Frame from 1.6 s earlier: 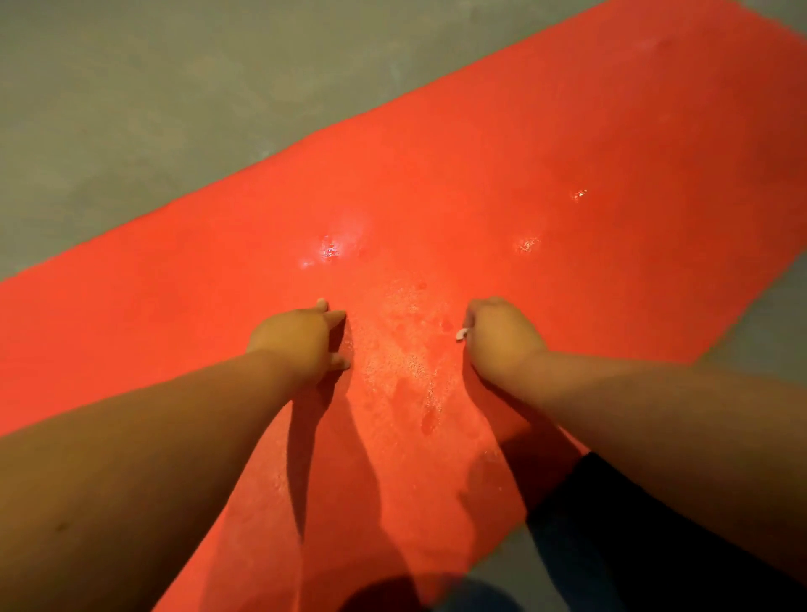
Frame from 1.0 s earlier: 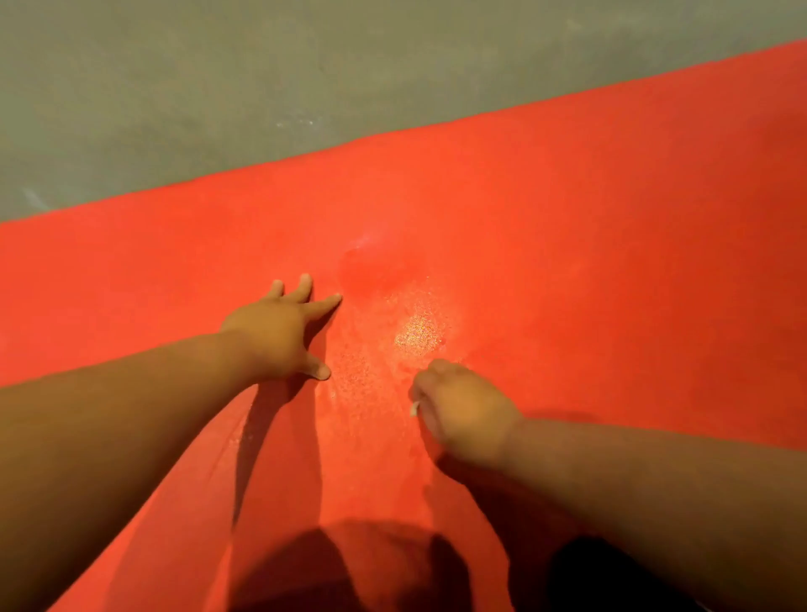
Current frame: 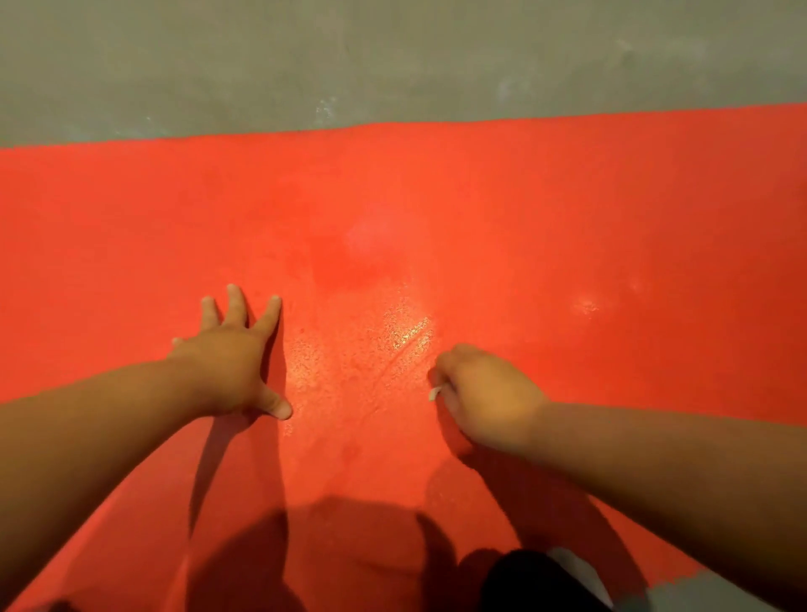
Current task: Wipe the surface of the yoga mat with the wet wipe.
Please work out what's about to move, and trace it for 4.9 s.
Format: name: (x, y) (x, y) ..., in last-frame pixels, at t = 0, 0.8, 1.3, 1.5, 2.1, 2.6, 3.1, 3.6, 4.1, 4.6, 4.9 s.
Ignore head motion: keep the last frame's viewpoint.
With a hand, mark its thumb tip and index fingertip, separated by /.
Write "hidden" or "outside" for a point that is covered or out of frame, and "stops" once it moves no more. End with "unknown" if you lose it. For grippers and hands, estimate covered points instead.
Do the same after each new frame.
small crumpled white wet wipe: (435, 394) (447, 273) (418, 244) (321, 306) (256, 319) (257, 279) (287, 258) (269, 336) (271, 296) (273, 256) (293, 295)
left hand: (291, 418)/(276, 291) (262, 363)/(242, 267) (225, 350)/(251, 247) (222, 347)/(237, 244) (206, 329)/(214, 232) (203, 318)/(214, 229) (182, 309)/(202, 238) (263, 336)/(266, 340) (270, 293)/(262, 299) (273, 246)/(263, 254) (296, 294)/(285, 301)
right hand: (441, 382)/(434, 380) (459, 267)/(452, 267) (428, 237)/(424, 237) (338, 305)/(327, 301) (276, 312)/(261, 311) (276, 277)/(262, 271) (301, 249)/(294, 250) (363, 285)/(360, 246) (378, 260)/(382, 222) (370, 260)/(383, 207) (387, 230)/(423, 173)

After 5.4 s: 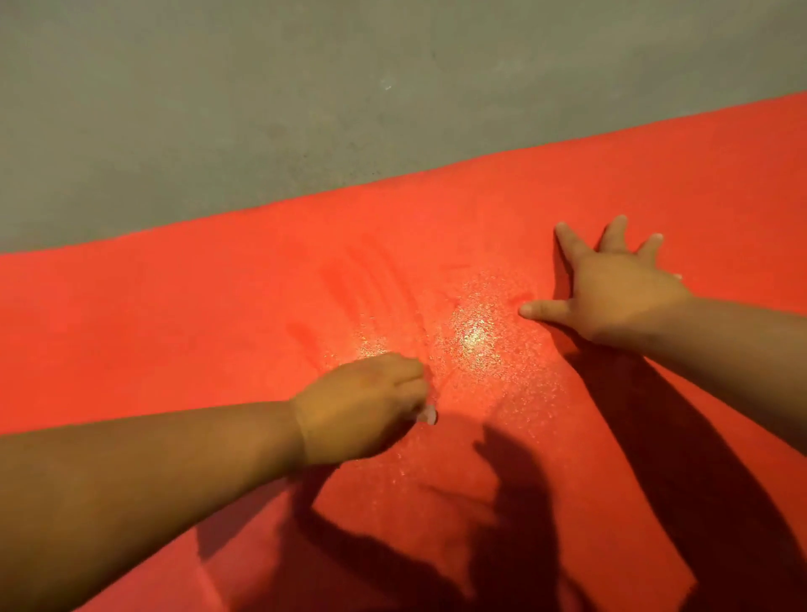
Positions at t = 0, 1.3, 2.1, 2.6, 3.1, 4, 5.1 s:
small crumpled white wet wipe: (429, 414) (400, 177) (459, 307) (455, 345) (507, 350) (514, 241) (556, 212)
left hand: (422, 420)/(416, 416) (390, 168)/(381, 175) (462, 304)/(443, 306) (455, 345)/(441, 341) (502, 352)/(489, 349) (517, 233)/(490, 238) (544, 210)/(539, 212)
right hand: (513, 311)/(559, 221) (509, 314)/(546, 199) (516, 307)/(556, 194) (573, 347)/(571, 217) (573, 345)/(571, 208) (575, 346)/(569, 208) (602, 311)/(652, 183)

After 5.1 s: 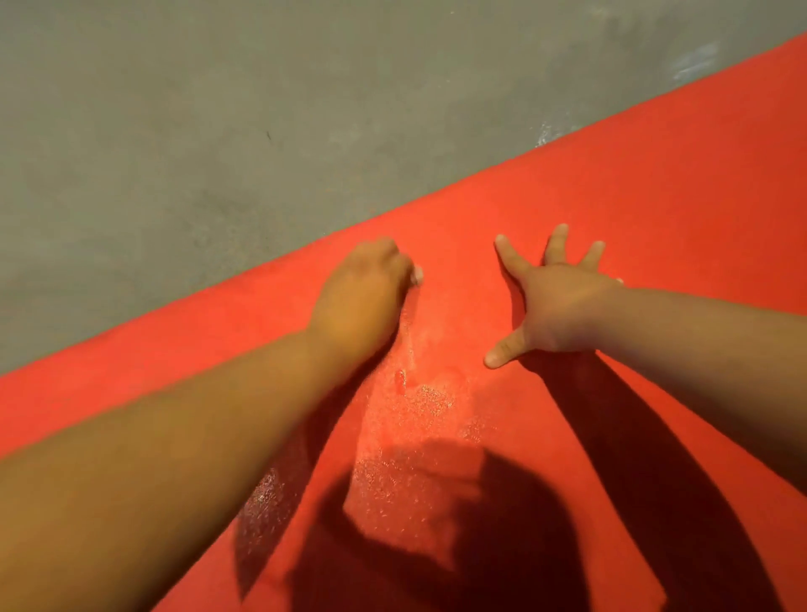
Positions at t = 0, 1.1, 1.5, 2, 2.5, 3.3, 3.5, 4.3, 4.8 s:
small crumpled white wet wipe: (417, 274) (424, 452) (422, 347) (378, 388) (462, 463) (428, 554) (530, 394) (498, 585) outside
left hand: (406, 274)/(402, 277) (379, 452)/(357, 367) (370, 481)/(320, 364) (366, 482)/(319, 370) outside/(347, 469) outside/(377, 545) outside/(379, 465) outside/(383, 461) outside/(395, 514)
right hand: (480, 367)/(496, 230) (437, 466)/(419, 449) (433, 340)/(429, 336) (386, 387)/(382, 380) (463, 465)/(456, 458) (425, 568)/(415, 549) (530, 399)/(527, 392) (511, 602)/(511, 597) outside

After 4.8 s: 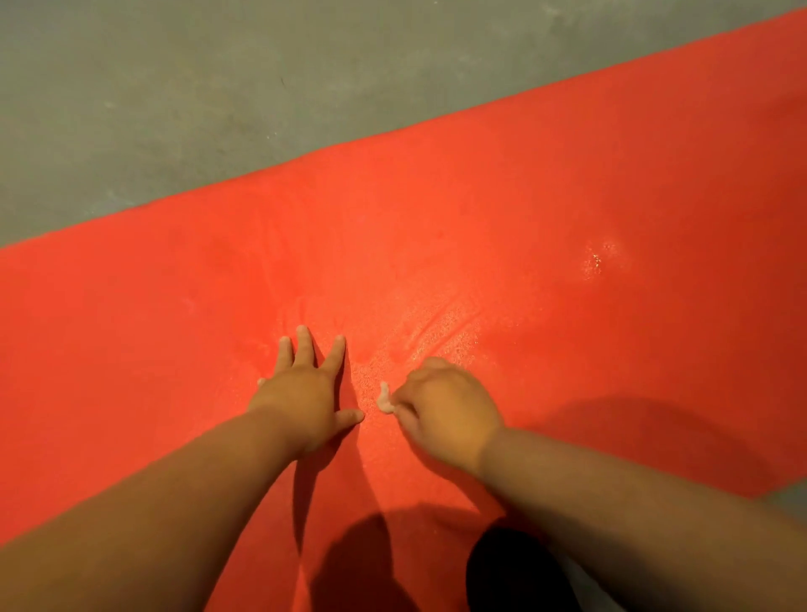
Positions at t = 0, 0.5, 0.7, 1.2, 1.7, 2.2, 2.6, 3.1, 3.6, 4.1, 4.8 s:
small crumpled white wet wipe: (385, 399) (399, 415) (508, 338) (541, 380) (545, 370) (553, 403) (584, 417) (547, 460) (572, 477) (580, 508) (541, 560)
left hand: (364, 411)/(340, 330) (365, 405)/(343, 329) (364, 405)/(343, 327) (362, 447)/(352, 349) (353, 465)/(356, 355) (366, 488)/(380, 366) (398, 521)/(414, 395) (398, 519)/(416, 395) (398, 519)/(416, 395) (397, 520)/(419, 391) (477, 500)/(475, 381)
right hand: (386, 394)/(396, 407) (406, 419)/(415, 432) (509, 336)/(520, 343) (548, 382)/(559, 393) (551, 373)/(559, 390) (565, 407)/(566, 420) (593, 424)/(605, 435) (561, 470)/(563, 470) (591, 489)/(592, 486) (592, 520)/(597, 511) (550, 560)/(548, 544)

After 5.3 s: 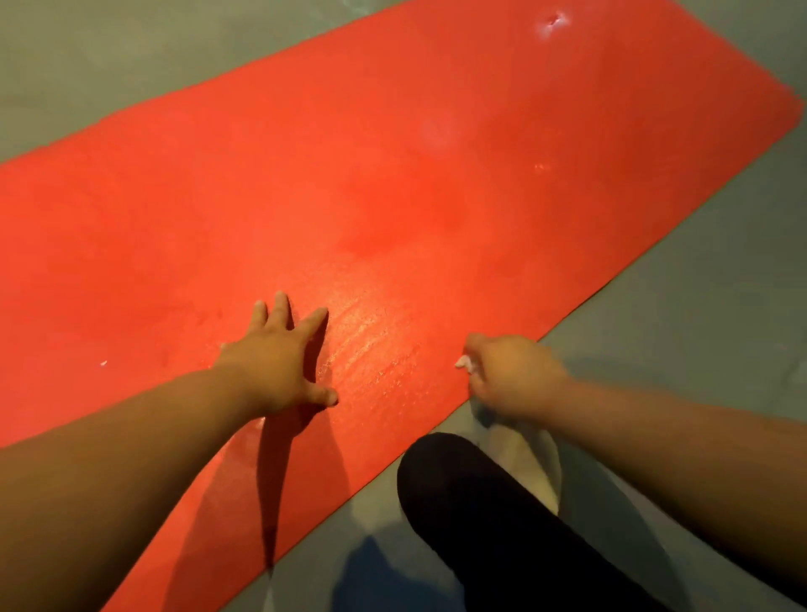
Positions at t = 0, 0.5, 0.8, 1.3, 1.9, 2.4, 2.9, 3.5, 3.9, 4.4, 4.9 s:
small crumpled white wet wipe: (465, 363) (492, 302) (465, 308) (470, 321) (477, 334) (449, 353) (442, 358) (440, 304) (411, 319) (429, 259) (428, 225)
left hand: (339, 402)/(322, 301) (348, 412)/(331, 299) (347, 408)/(332, 297) (377, 386)/(326, 305) (376, 378)/(327, 315) (364, 393)/(330, 317) (382, 372)/(328, 319) (391, 340)/(364, 248) (375, 334)/(362, 245) (357, 325)/(319, 238) (341, 294)/(308, 226)
right hand: (476, 368)/(475, 357) (498, 302)/(497, 300) (464, 307)/(467, 310) (470, 325)/(473, 330) (483, 335)/(488, 340) (452, 356)/(449, 360) (450, 354)/(445, 363) (441, 299)/(452, 308) (421, 315)/(412, 318) (434, 258)/(433, 266) (432, 222)/(434, 230)

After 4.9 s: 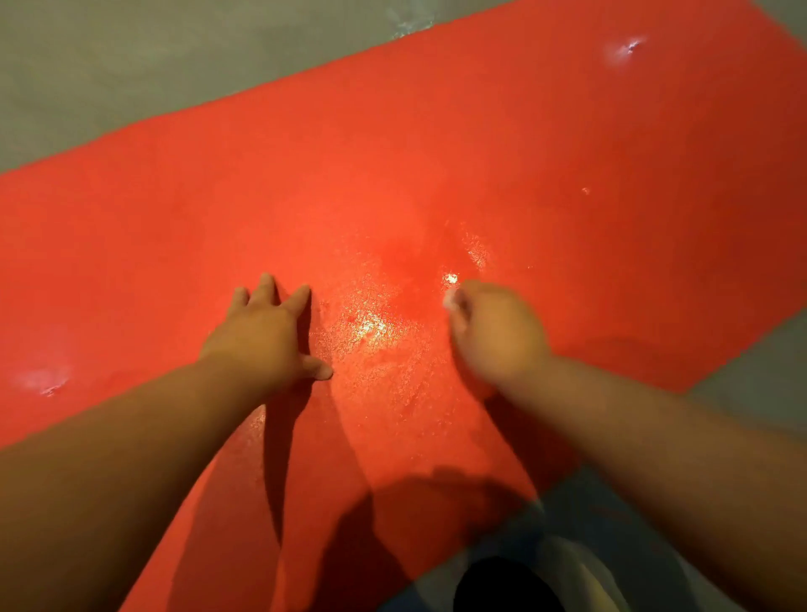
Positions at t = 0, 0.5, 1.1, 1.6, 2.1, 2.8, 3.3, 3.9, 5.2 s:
small crumpled white wet wipe: (450, 299) (483, 242) (408, 256) (360, 272) (346, 362) (409, 360) (339, 259) (362, 234) (284, 279)
left hand: (334, 375)/(309, 283) (331, 377)/(308, 278) (333, 371)/(305, 275) (318, 366)/(293, 272) (313, 367)/(294, 294) (312, 315)/(307, 331) (328, 266)/(326, 250) (365, 236)/(353, 214) (288, 290)/(294, 299)
right hand: (455, 298)/(457, 305) (484, 243)/(492, 252) (413, 258)/(411, 261) (364, 272)/(368, 279) (354, 362)/(354, 369) (416, 360)/(432, 375) (392, 286)/(396, 285) (358, 218)/(366, 246) (396, 305)/(397, 311)

